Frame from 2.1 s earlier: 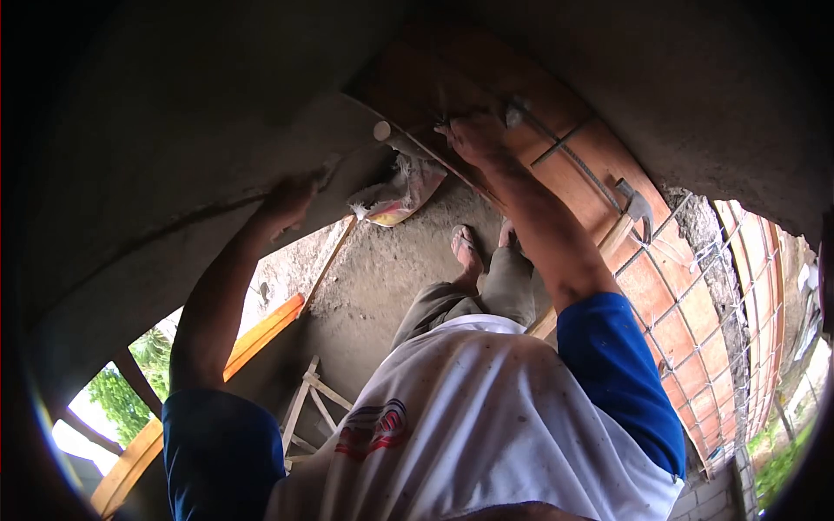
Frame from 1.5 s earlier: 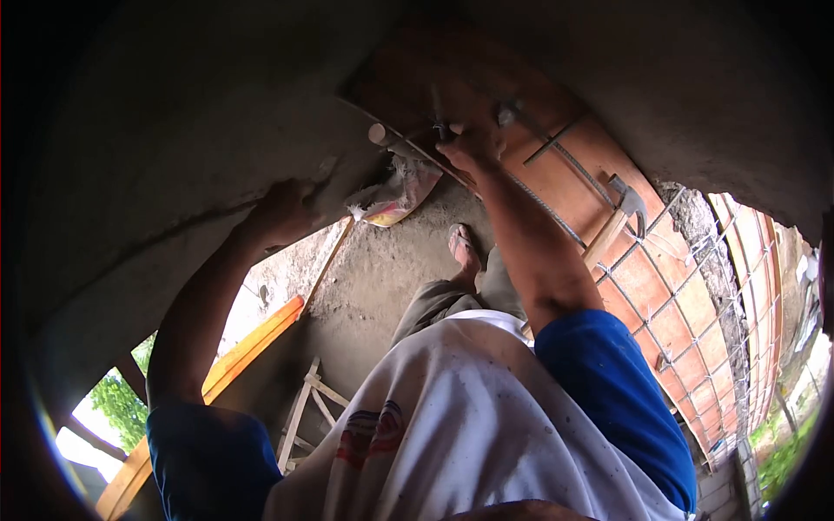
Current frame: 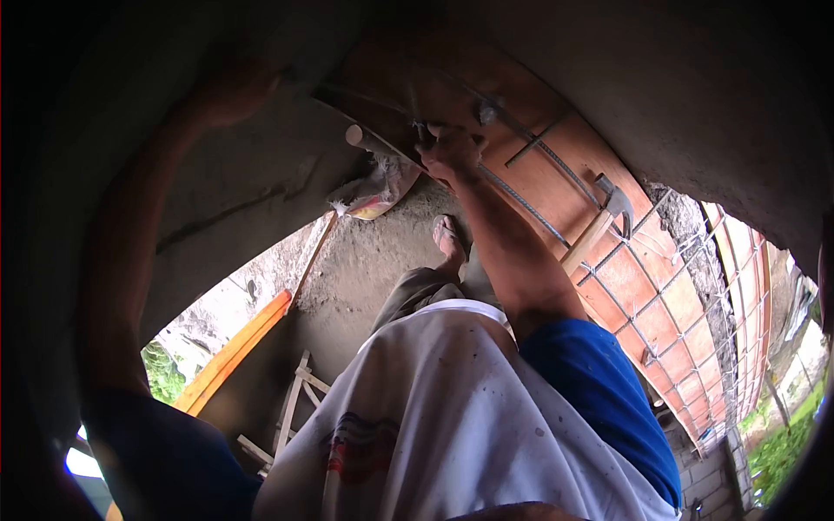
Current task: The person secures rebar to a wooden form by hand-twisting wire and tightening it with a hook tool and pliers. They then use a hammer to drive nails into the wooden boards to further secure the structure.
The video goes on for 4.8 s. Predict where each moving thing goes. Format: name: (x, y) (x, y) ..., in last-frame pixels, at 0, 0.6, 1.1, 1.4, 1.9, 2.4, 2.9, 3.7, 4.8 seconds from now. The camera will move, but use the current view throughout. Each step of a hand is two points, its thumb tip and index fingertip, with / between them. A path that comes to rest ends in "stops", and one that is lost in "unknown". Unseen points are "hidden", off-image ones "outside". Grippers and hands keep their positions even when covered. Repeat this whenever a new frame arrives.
dark metal pliers: (281, 76) (304, 224) (265, 154) (317, 240) (296, 229) (282, 178) (242, 217) (313, 308) (330, 305)
piece of thin tie wire: (358, 96) (345, 117) (333, 136) (376, 178) (349, 176) (346, 140) (251, 142) (345, 250) (372, 256)
left hand: (265, 89)/(268, 73) (312, 259)/(304, 248) (260, 171)/(253, 164) (312, 262)/(309, 253) (295, 242)/(301, 236) (267, 192)/(265, 187) (244, 237)/(245, 238) (304, 322)/(313, 327) (319, 317)/(327, 321)
right hand: (418, 146)/(428, 130) (417, 148)/(428, 129) (418, 147)/(430, 129) (419, 147)/(428, 129) (420, 145)/(432, 123) (418, 142)/(429, 122) (424, 149)/(433, 123) (466, 120)/(491, 91) (476, 136)/(491, 97)

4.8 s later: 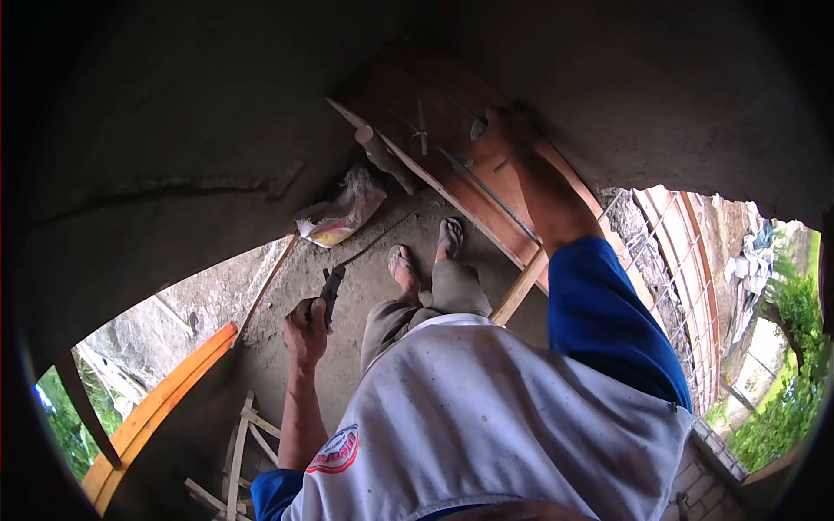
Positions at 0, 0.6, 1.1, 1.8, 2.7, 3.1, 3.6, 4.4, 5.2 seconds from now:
claw hammer with wooden handle: (530, 275) (530, 275) (530, 275) (530, 275) (561, 272) (456, 271) (393, 273) (405, 269) (424, 222)
dark metal pliers: (331, 289) (340, 298) (347, 293) (528, 306) (627, 340) hidden hidden hidden hidden
piece of thin tie wire: (380, 238) (391, 249) (393, 250) (608, 297) (646, 300) hidden hidden hidden hidden
left hand: (320, 299)/(324, 309) (330, 308)/(333, 314) (340, 301)/(340, 313) (522, 317)/(513, 301) (548, 344)/(541, 336) (471, 319)/(457, 322) (411, 311)/(402, 313) (421, 311)/(407, 314) (434, 271)/(417, 272)
right hand: (472, 146)/(485, 118) (469, 130)/(486, 123) (513, 135)/(529, 129) (552, 287)/(541, 287) (641, 306)/(647, 300) (544, 197)/(543, 184) (448, 164)/(457, 132) (473, 133)/(477, 117) (486, 132)/(479, 123)

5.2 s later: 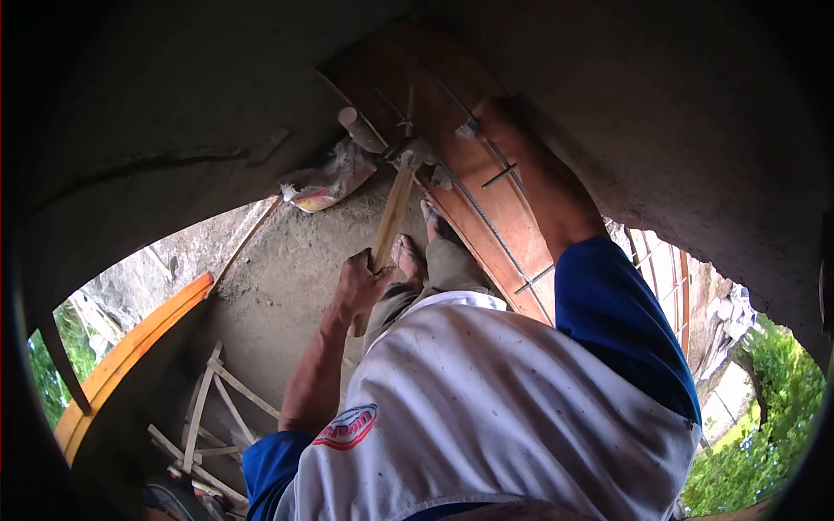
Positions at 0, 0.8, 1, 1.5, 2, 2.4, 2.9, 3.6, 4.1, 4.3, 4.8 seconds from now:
claw hammer with wooden handle: (392, 219) (359, 258) (363, 264) (375, 254) (381, 229) (385, 245) (387, 249) (377, 272) (356, 306) (364, 315) (433, 305)
left hand: (392, 272)/(376, 269) (370, 301)/(357, 301) (372, 309)/(360, 309) (377, 304)/(366, 301) (387, 275)/(380, 276) (387, 297)/(379, 298) (388, 304)/(376, 299) (378, 322)/(369, 315) (367, 343)/(359, 340) (372, 354)/(365, 350) (454, 317)/(441, 308)
right hand: (479, 132)/(473, 120) (478, 135)/(471, 125) (477, 132)/(472, 124) (450, 139)/(465, 123) (454, 120)/(459, 127) (457, 122)/(466, 124) (449, 131)/(465, 116) (443, 116)/(462, 100) (508, 153)/(514, 165) (510, 153)/(514, 155) (505, 158)/(508, 149)

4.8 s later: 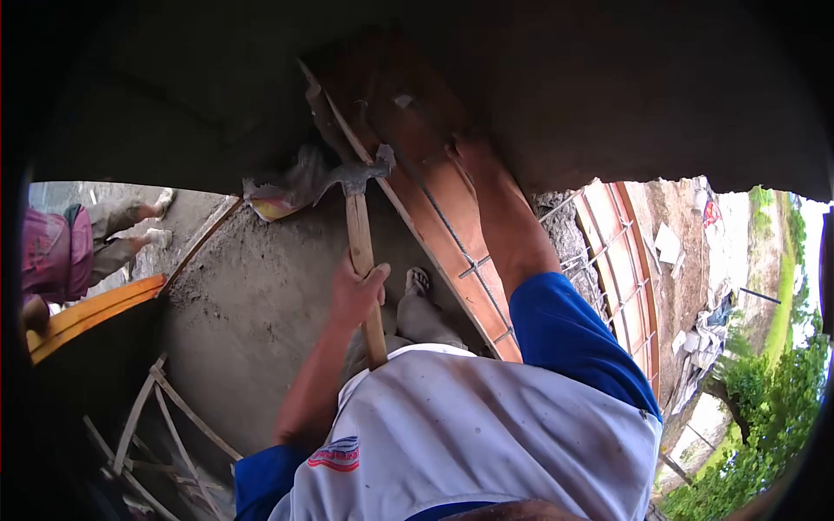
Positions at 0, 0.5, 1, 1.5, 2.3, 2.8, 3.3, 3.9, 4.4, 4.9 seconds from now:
claw hammer with wooden handle: (361, 241) (406, 229) (407, 224) (412, 218) (410, 222) (408, 224) (400, 223) (423, 210) (412, 216) (430, 206)
short steel rod: (438, 154) (434, 148) (424, 136) (430, 143) (432, 143) (433, 144) (432, 146) (435, 141) (434, 127) (440, 128)
left hand: (385, 266)/(372, 259) (433, 241)/(421, 238) (432, 231)/(420, 230) (438, 221)/(426, 221) (441, 228)/(426, 227) (435, 233)/(420, 230) (430, 226)/(417, 225) (451, 213)/(439, 211) (436, 222)/(422, 221) (448, 214)/(431, 207)
right hand: (449, 138)/(453, 132) (451, 138)/(449, 128) (446, 131)/(443, 124) (453, 124)/(448, 121) (454, 126)/(451, 123) (450, 132)/(450, 131) (456, 127)/(454, 127) (457, 128)/(456, 126) (457, 120)/(453, 118) (465, 125)/(460, 121)

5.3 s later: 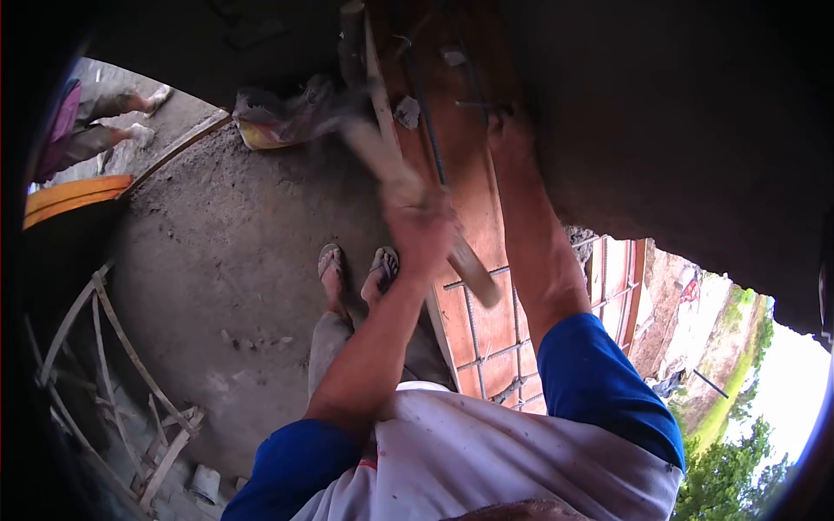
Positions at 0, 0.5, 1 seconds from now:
claw hammer with wooden handle: (401, 182) (442, 196) (421, 204)
left hand: (444, 191)/(415, 180) (472, 208)/(453, 192) (453, 221)/(436, 203)

